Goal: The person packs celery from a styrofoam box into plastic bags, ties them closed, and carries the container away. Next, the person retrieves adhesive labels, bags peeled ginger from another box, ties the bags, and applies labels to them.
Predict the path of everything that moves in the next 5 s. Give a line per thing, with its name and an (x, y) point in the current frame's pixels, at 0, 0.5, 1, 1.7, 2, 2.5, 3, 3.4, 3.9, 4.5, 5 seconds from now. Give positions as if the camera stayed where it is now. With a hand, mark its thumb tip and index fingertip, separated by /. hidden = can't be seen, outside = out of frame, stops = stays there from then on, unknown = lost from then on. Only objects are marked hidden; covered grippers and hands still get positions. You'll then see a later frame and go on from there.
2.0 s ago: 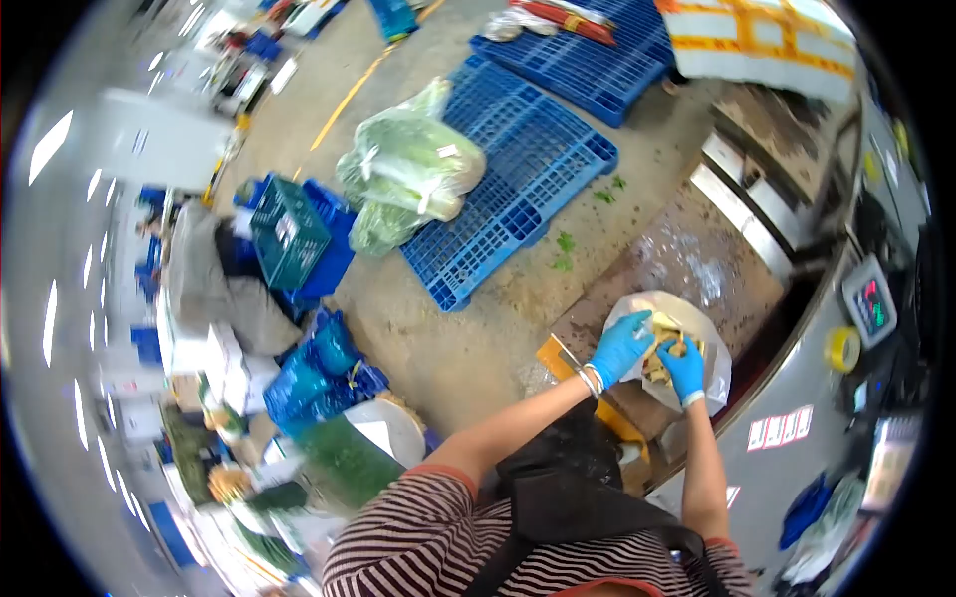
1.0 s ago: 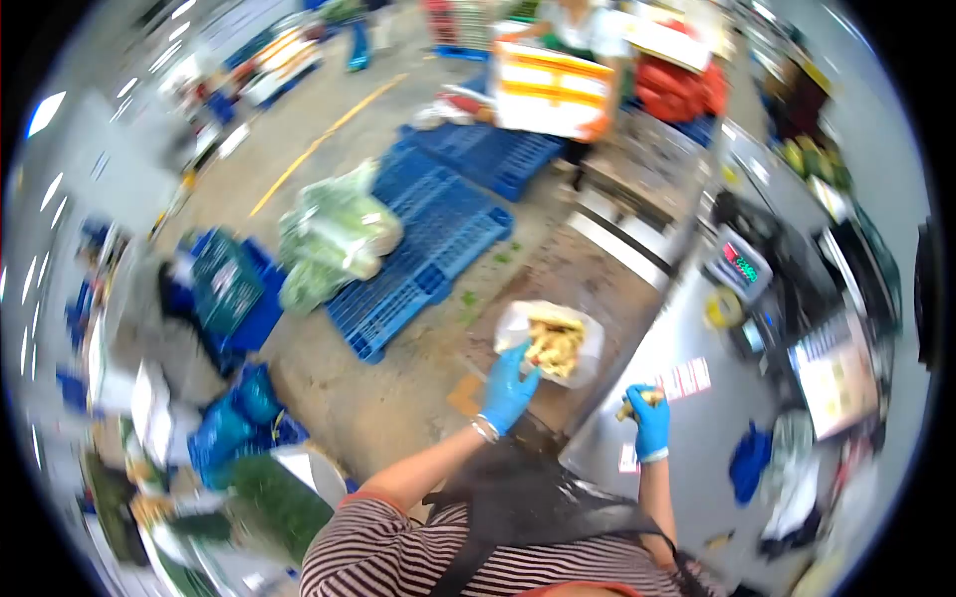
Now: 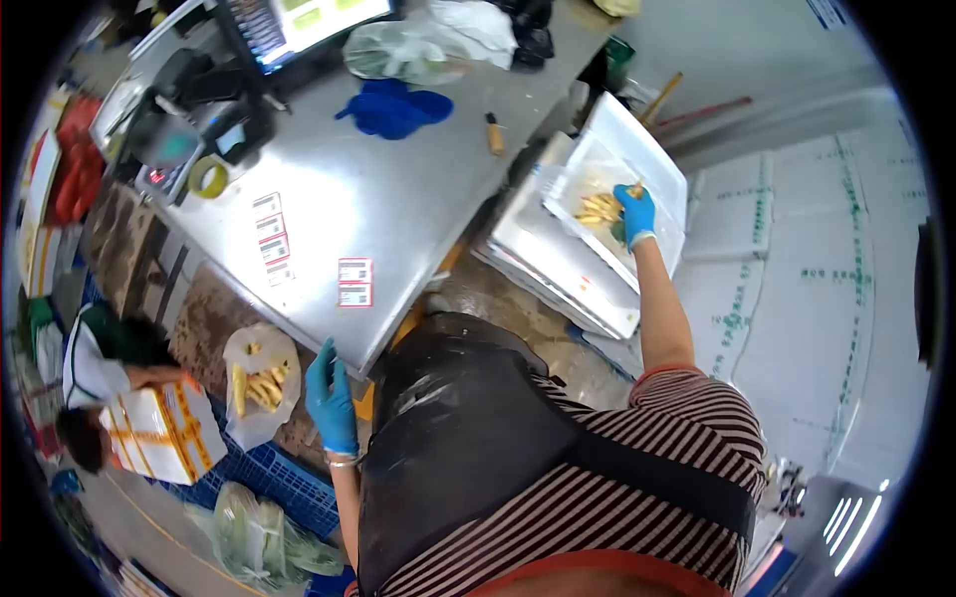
clear plastic bag of ginger: (261, 385) (261, 385) (244, 386) (240, 386) (246, 388) (246, 388) (240, 396) (204, 455) (298, 287) (396, 202) (398, 199)
large branched ginger with red tips: hidden hidden hidden (256, 423) (306, 325) (569, 169) hidden hidden hidden hidden hidden
left hand: (339, 367)/(329, 347) (255, 434)/(240, 455) (239, 436)/(242, 429) (240, 436)/(245, 435) (242, 448)/(244, 450) (245, 445)/(249, 447) (232, 428)/(239, 421) (203, 457)/(175, 436) (305, 253)/(262, 204) (445, 219)/(441, 226) (419, 209)/(412, 201)
right hand: (618, 192)/(623, 190) (357, 264)/(347, 244) (263, 381)/(274, 369) (255, 405)/(262, 413) (316, 319)/(315, 319) (560, 167)/(543, 166) (250, 380)/(243, 359) (199, 402)/(179, 419) (294, 260)/(290, 234) (429, 136)/(425, 136) (425, 135)/(423, 137)

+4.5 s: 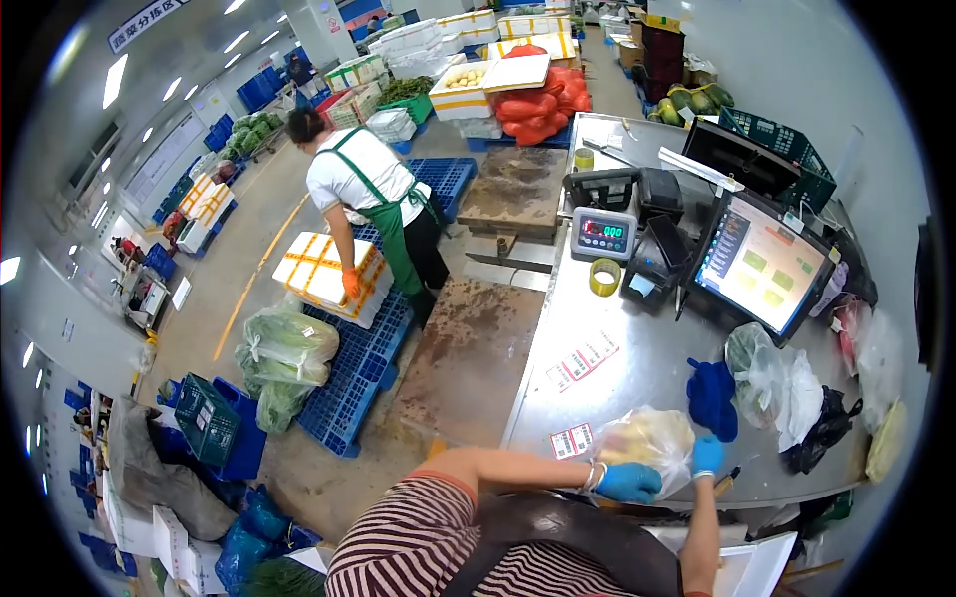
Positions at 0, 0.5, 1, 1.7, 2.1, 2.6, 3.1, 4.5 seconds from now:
short red-bordered label strip: (572, 440) (572, 440) (572, 440) (572, 440) (572, 440) (569, 444) (568, 446) (550, 441)
single red-bordered adhesive label: (581, 437) (581, 437) (581, 437) (581, 437) (581, 437) (582, 435) (581, 441) (649, 437)
left hand: (653, 493)/(645, 492) (655, 474)/(659, 466) (684, 450)/(701, 434) (632, 475)/(641, 461) (559, 438)/(555, 408) (568, 448)/(567, 440) (574, 447)/(580, 441) (541, 435)/(533, 414)
right hand: (703, 441)/(702, 437) (702, 436)/(700, 435) (702, 446)/(697, 429) (736, 421)/(737, 407) (664, 450)/(674, 430) (581, 440)/(587, 432) (592, 438)/(590, 441) (636, 461)/(666, 430)

